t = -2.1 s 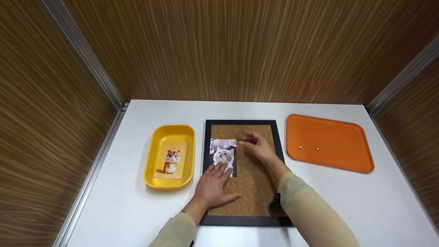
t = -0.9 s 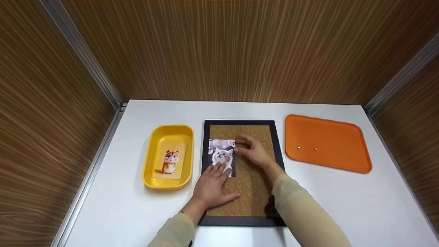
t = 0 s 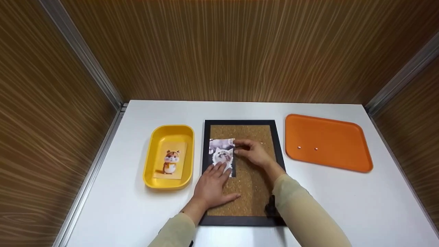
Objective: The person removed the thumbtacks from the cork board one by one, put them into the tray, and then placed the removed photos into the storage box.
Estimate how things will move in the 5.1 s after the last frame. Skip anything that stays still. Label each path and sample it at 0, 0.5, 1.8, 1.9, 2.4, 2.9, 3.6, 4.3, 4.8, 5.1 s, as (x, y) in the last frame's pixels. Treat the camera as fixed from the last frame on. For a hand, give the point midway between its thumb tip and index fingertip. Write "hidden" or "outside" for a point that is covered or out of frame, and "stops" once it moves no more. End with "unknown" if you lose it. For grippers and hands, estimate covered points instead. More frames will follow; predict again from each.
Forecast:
white kitten photo: (222, 158) (222, 157) (222, 157) (222, 157) (222, 158) (223, 158) (226, 153) (227, 150) stops
left hand: (238, 179) (239, 179) (239, 179) (239, 179) (239, 180) (239, 179) (239, 178) (235, 168) (208, 157) (193, 157)

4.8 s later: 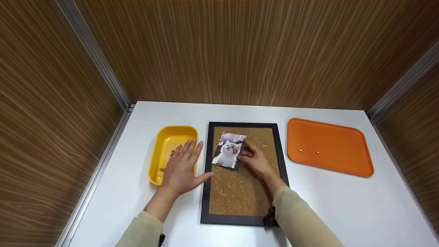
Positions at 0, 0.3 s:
left hand: (211, 156) (197, 156)

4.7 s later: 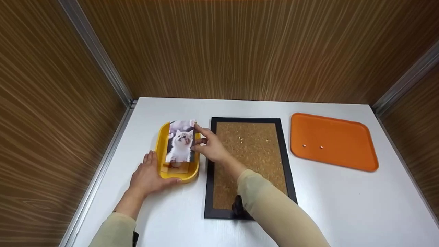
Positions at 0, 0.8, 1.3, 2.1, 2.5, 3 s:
white kitten photo: (180, 141) (178, 146) (177, 147) (174, 151) (176, 152) hidden
right hand: (197, 135) (194, 139) (192, 141) (188, 143) (188, 144) unknown

